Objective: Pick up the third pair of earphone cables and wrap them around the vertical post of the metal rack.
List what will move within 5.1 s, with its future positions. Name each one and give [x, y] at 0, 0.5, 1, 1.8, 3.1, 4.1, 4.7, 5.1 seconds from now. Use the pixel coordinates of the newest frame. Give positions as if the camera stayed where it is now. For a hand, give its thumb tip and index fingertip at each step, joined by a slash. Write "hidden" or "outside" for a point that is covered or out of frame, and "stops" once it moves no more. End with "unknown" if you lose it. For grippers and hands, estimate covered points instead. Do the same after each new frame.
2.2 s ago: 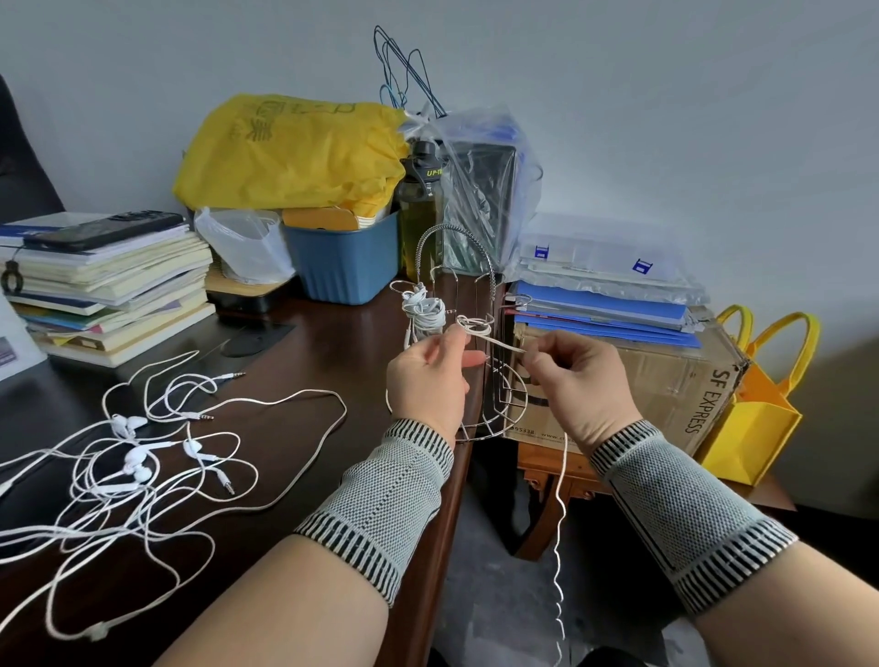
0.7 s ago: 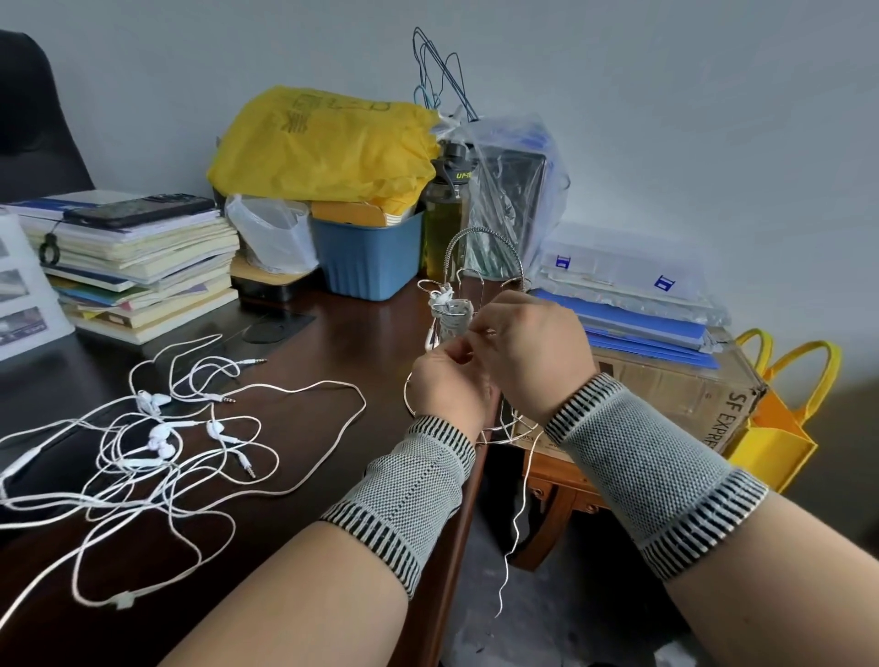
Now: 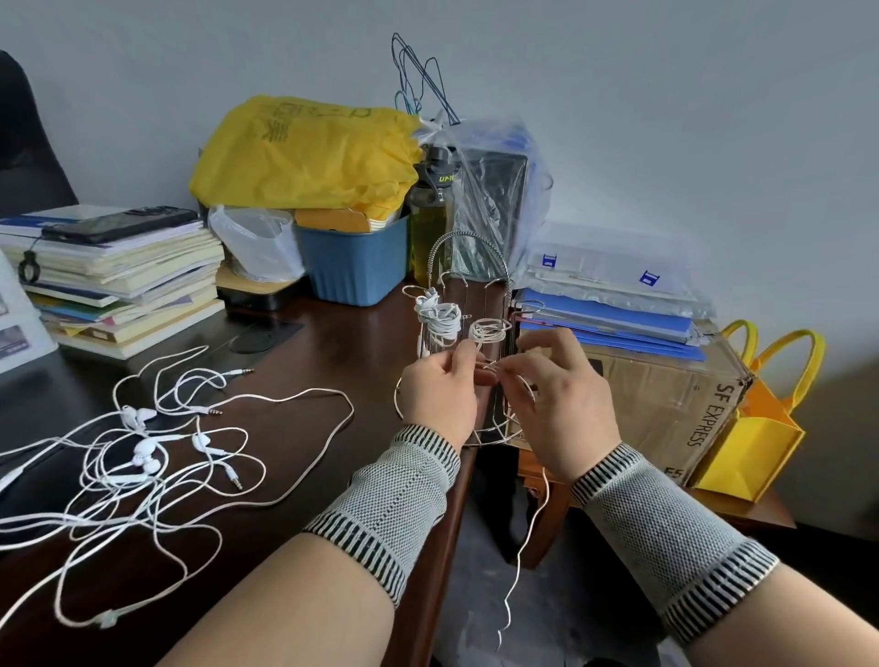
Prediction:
white earphone cable: [489, 344] [490, 345] [492, 345] [497, 348] [454, 341] [459, 339] [451, 341] [472, 436]
left hand: [469, 334]/[485, 366] [468, 337]/[483, 374] [463, 357]/[485, 363] [470, 358]/[489, 374] [443, 346]/[446, 338] [451, 347]/[447, 338] [452, 348]/[451, 342] [441, 371]/[455, 363]
right hand: [500, 369]/[504, 367] [489, 380]/[491, 383] [502, 362]/[504, 367] [496, 381]/[498, 393] [465, 359]/[463, 366] [510, 343]/[511, 349] [453, 294]/[462, 308] [421, 324]/[431, 327]

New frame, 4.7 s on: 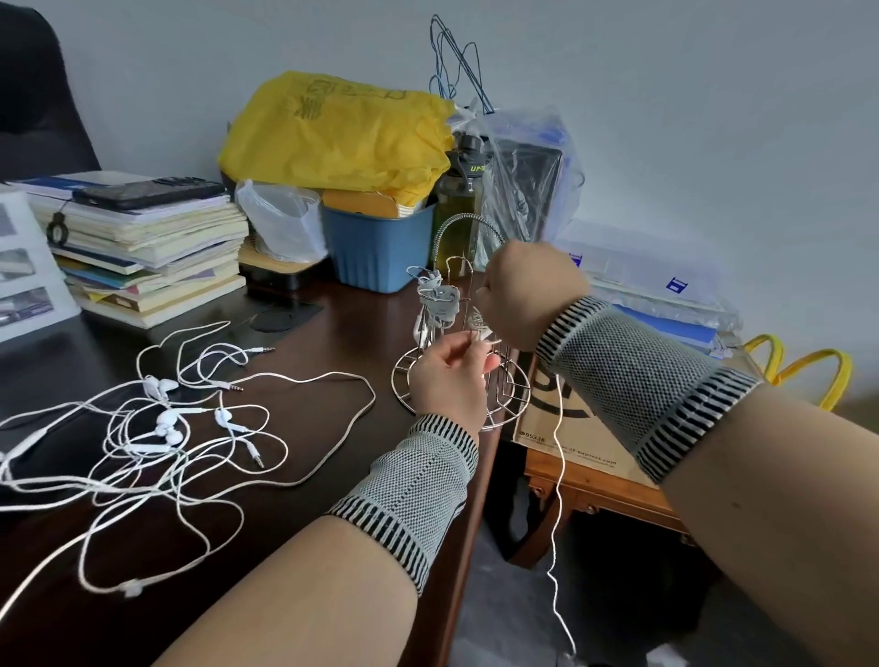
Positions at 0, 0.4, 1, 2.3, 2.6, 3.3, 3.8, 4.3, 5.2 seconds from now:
white earphone cable: [482, 334] [498, 432] [493, 333] [499, 337] [507, 338] [489, 338] [491, 345] [492, 345] [490, 336]
metal wire rack: [463, 316] [463, 316] [463, 316] [463, 316] [463, 316] [478, 327] [479, 332] [479, 330] [482, 313]
left hand: [481, 341]/[481, 334] [467, 364]/[483, 357] [484, 345]/[484, 338] [503, 373]/[506, 376] [516, 300]/[503, 311] [460, 304]/[454, 339] [442, 348]/[458, 353] [441, 356]/[460, 343] [487, 366]/[475, 382]
right hand: [488, 286]/[498, 301] [455, 314]/[465, 318] [526, 352]/[509, 355] [516, 346]/[519, 342] [517, 344]/[514, 345] [507, 322]/[511, 354] [508, 335]/[509, 359] [512, 349]/[516, 346] [470, 357]/[472, 346]

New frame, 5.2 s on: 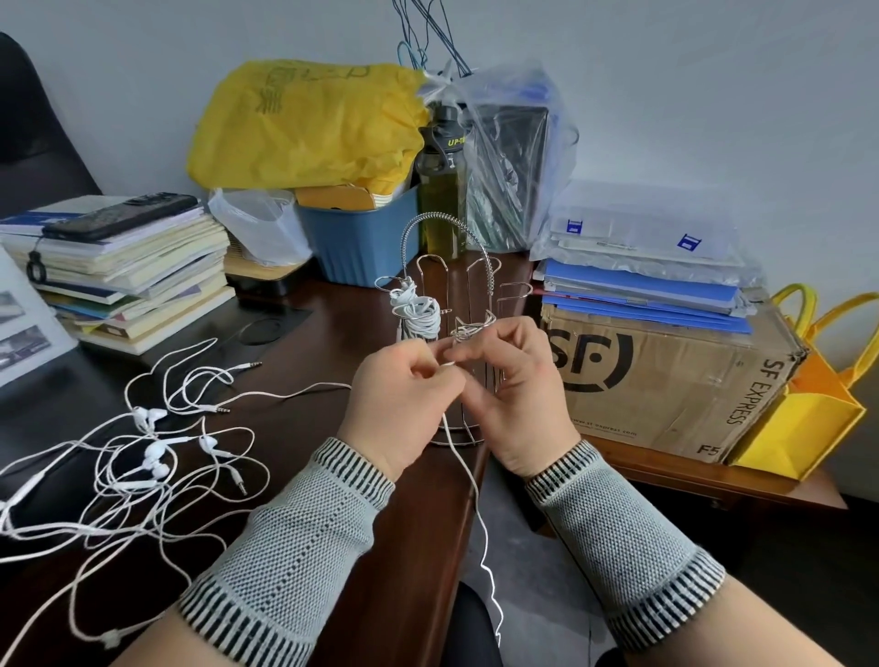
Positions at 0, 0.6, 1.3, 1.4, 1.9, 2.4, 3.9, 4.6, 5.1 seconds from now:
white earphone cable: [460, 341] [476, 341] [455, 335] [454, 334] [444, 336] [441, 340] [447, 334] stops
metal wire rack: [450, 316] [440, 342] [432, 318] [432, 318] [435, 324] [435, 326] [430, 325] [430, 318] [437, 319]
left hand: [457, 375]/[444, 395] [441, 351]/[445, 363] [459, 367]/[462, 376] [457, 348]/[458, 357] [412, 317]/[429, 355] [401, 340]/[422, 368] [407, 334]/[422, 334] [441, 357]/[430, 398] [435, 353]/[449, 336]
right hand: [442, 365]/[444, 352] [488, 334]/[492, 344] [464, 339]/[466, 344] [464, 339]/[466, 345] [469, 309]/[471, 350] [464, 320]/[475, 353] [461, 332]/[465, 352] [459, 341]/[455, 342] [464, 346]/[449, 339]

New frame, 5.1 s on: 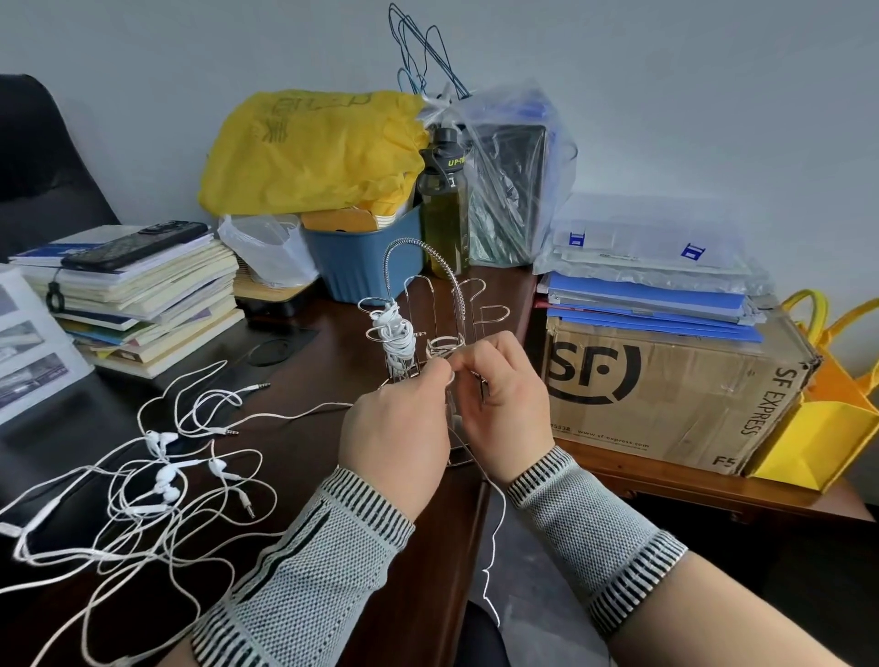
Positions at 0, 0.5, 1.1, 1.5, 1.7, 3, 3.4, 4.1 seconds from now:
left hand: [437, 373]/[450, 356] [446, 362]/[441, 373] [432, 329]/[436, 341] [438, 302]/[425, 346] [419, 309]/[405, 366] [417, 376]/[427, 392] [416, 377]/[430, 383] [419, 368]/[431, 374]
right hand: [466, 365]/[450, 359] [456, 370]/[445, 360] [462, 363]/[457, 371] [459, 351]/[453, 375] [461, 346]/[452, 370] [455, 354]/[463, 386] [464, 358]/[463, 358] [466, 361]/[455, 353]

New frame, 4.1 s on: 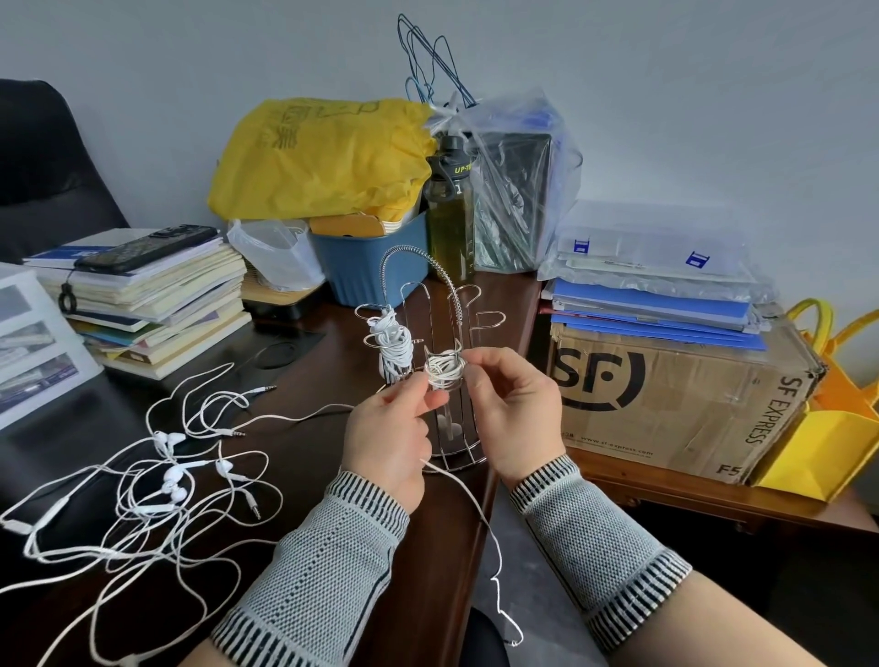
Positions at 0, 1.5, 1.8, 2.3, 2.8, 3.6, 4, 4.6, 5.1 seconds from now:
white earphone cable: [444, 369] [440, 372] [438, 371] [434, 367] [438, 364] [433, 360] [435, 352] stops
left hand: [425, 372]/[436, 379] [415, 391]/[431, 376] [414, 392]/[428, 378] [406, 385]/[421, 380] [412, 383]/[422, 380] [435, 377]/[439, 378] [437, 392]/[441, 394] [396, 366]/[396, 372] [408, 345]/[434, 387]
right hand: [472, 365]/[461, 358] [458, 385]/[458, 365] [452, 389]/[464, 357] [459, 383]/[455, 376] [456, 374]/[451, 368] [453, 383]/[441, 365] [426, 394]/[420, 363] [444, 361]/[445, 367] [455, 342]/[448, 369]

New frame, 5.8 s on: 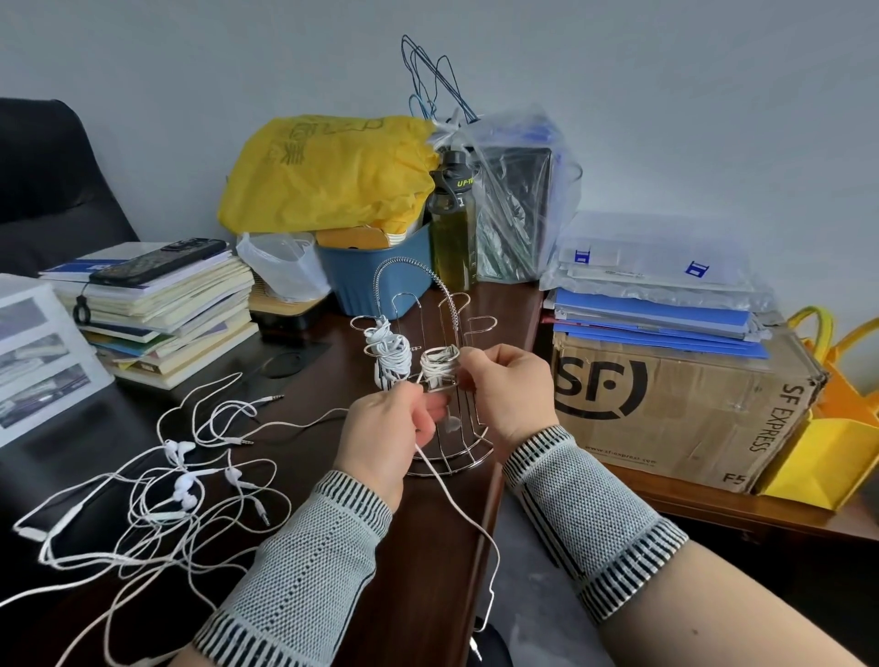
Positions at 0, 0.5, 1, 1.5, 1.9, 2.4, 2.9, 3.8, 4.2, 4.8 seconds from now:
left hand: [416, 408]/[426, 433] [444, 403]/[434, 439] [415, 411]/[425, 431] [423, 331]/[425, 378] [415, 349]/[435, 388] [417, 366]/[436, 393] [416, 377]/[432, 398] [409, 383]/[428, 394] [402, 385]/[416, 383] [404, 392]/[414, 387]
right hand: [460, 351]/[463, 372] [458, 394]/[427, 387] [449, 395]/[444, 388] [464, 358]/[461, 379] [462, 344]/[460, 380] [465, 348]/[460, 369] [464, 352]/[458, 373] [466, 362]/[462, 379] [463, 367]/[464, 384] [451, 388]/[448, 368]

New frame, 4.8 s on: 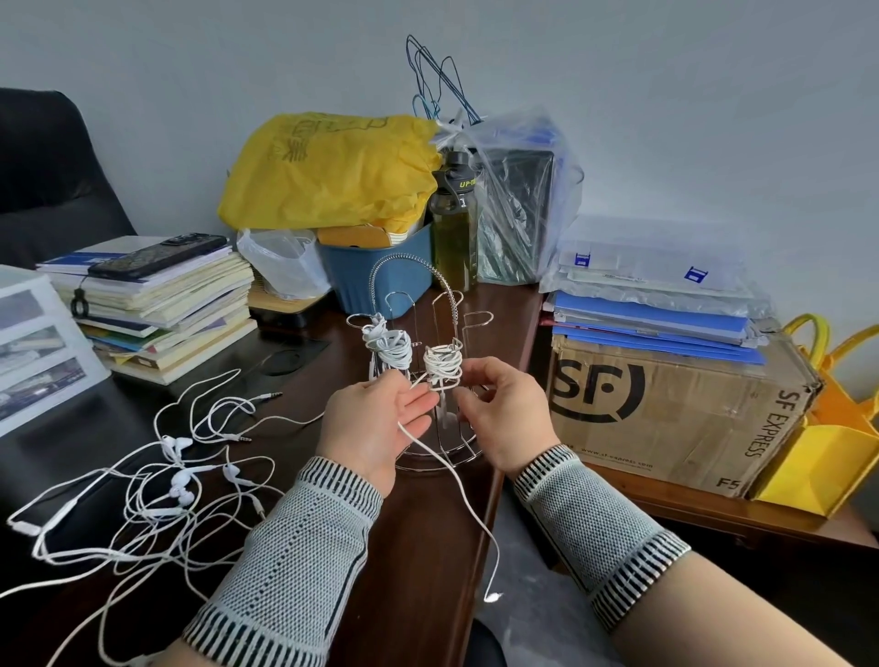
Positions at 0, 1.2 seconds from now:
left hand: [405, 391]/[415, 387] [472, 417]/[463, 448]
right hand: [452, 388]/[449, 368] [458, 373]/[470, 406]

